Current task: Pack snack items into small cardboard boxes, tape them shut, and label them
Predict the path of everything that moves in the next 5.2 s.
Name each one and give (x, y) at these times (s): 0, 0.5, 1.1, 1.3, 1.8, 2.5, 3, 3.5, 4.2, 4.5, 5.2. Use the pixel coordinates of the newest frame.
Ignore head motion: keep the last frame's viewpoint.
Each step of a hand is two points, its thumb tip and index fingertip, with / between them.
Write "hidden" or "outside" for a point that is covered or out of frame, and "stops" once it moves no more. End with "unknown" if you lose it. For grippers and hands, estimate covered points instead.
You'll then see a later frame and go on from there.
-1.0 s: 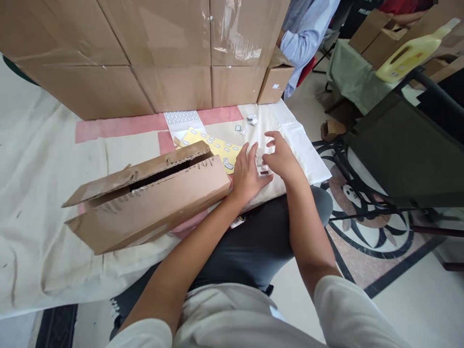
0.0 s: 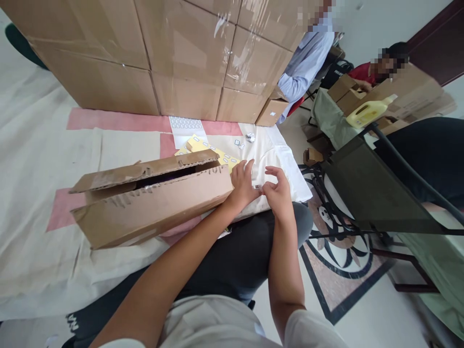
right hand: (264, 188)/(265, 170) (265, 193)/(267, 185) (266, 201)/(263, 195) (267, 201)/(263, 197) (266, 204)/(261, 199) (261, 184)/(268, 182) (259, 185)/(263, 183) (257, 185)/(263, 186) (255, 184)/(261, 186) (252, 185)/(259, 187) (252, 183)/(255, 188)

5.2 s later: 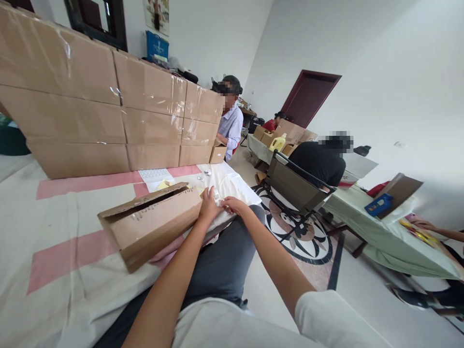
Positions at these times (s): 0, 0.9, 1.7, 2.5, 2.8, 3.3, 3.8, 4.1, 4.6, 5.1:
right hand: (217, 201)/(220, 204) (219, 198)/(222, 203) (222, 204)/(220, 206) (227, 198)/(226, 209) (227, 198)/(228, 209) (220, 205)/(223, 216) (224, 203)/(224, 211) (224, 202)/(224, 211) (225, 201)/(225, 210) (224, 204)/(226, 213)

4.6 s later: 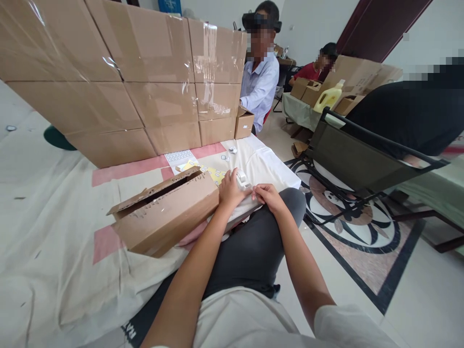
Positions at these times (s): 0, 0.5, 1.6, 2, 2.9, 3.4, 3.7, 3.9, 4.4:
long brown cardboard box: (166, 211) (166, 211) (166, 211) (166, 211) (170, 209) (190, 213) stops
white tape dispenser: (242, 181) (243, 181) (244, 184) (245, 185) (240, 187) (236, 188) stops
strip of clear tape: hidden hidden hidden (250, 195) (178, 181) (190, 173) (191, 182) (186, 189) (184, 196)
left hand: (250, 188)/(237, 169) (248, 190)/(237, 169) (249, 191)/(238, 169) (249, 190)/(238, 168) (122, 199)/(124, 178) (174, 208)/(177, 187) (180, 212)/(172, 170) stops
right hand: (252, 187)/(253, 196) (251, 190)/(254, 200) (248, 202)/(254, 211) (251, 196)/(252, 206) (174, 183)/(184, 197) (188, 168)/(197, 178) (195, 183)/(202, 188) (189, 191)/(198, 196) (187, 196)/(192, 204)

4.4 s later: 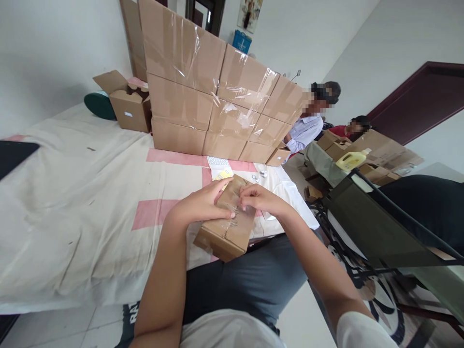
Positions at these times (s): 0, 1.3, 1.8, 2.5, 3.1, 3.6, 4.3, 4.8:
long brown cardboard box: (227, 218) (229, 219) (229, 217) (228, 216) (230, 217) (227, 206) (199, 193) (199, 193)
yellow sticker sheet: (224, 175) (224, 175) (224, 175) (224, 175) (224, 175) (224, 175) (226, 188) (230, 187)
left hand: (236, 216)/(232, 178) (234, 196)/(227, 179) (236, 197)/(234, 187) (234, 198)/(233, 189) (237, 197)/(233, 185) (227, 214)/(219, 181) (256, 222)/(255, 221) (249, 221)/(245, 223)
right hand: (242, 203)/(244, 212) (238, 202)/(242, 210) (239, 203)/(248, 210) (238, 205)/(254, 207) (242, 208)/(246, 181) (238, 204)/(243, 191) (258, 197)/(252, 191) (252, 201)/(245, 194)

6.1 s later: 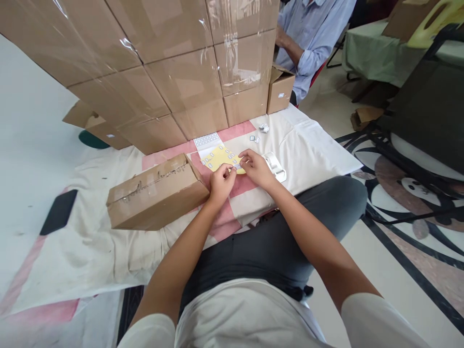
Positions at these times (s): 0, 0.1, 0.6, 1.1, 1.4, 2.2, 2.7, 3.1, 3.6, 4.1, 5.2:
left hand: (235, 169)/(234, 172) (235, 168)/(234, 173) (231, 167)/(232, 174) (229, 163)/(233, 169) (233, 164)/(230, 175) (230, 163)/(229, 172) (228, 163)/(227, 173) (227, 163)/(227, 172) (227, 163)/(227, 172) (231, 167)/(229, 174) (234, 169)/(230, 165)
right hand: (242, 164)/(239, 159) (243, 163)/(240, 158) (248, 158)/(245, 155) (243, 163)/(239, 159) (240, 166)/(234, 161) (233, 172)/(232, 168) (233, 171)/(231, 171) (235, 167)/(232, 169) (236, 163)/(237, 166) (231, 171)/(229, 166) (237, 172)/(233, 166)

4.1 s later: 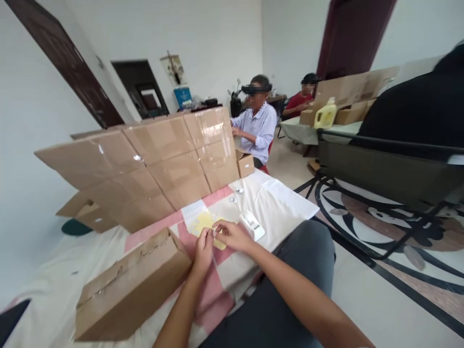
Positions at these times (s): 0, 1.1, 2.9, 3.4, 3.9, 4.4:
long brown cardboard box: (133, 287) (133, 287) (176, 265) (163, 300) (160, 299) (167, 294)
small white label sticker: (215, 233) (217, 228) (220, 226) (197, 270) (193, 303) (188, 303)
left hand: (213, 227)/(213, 234) (216, 229)/(213, 225) (158, 253)/(131, 236) (134, 273)/(126, 254) (135, 271)/(127, 255) (142, 271)/(132, 251)
right hand: (214, 231)/(212, 227) (220, 231)/(215, 226) (221, 230)/(220, 227) (199, 272)/(197, 273) (196, 307)/(196, 306) (185, 306)/(202, 277)

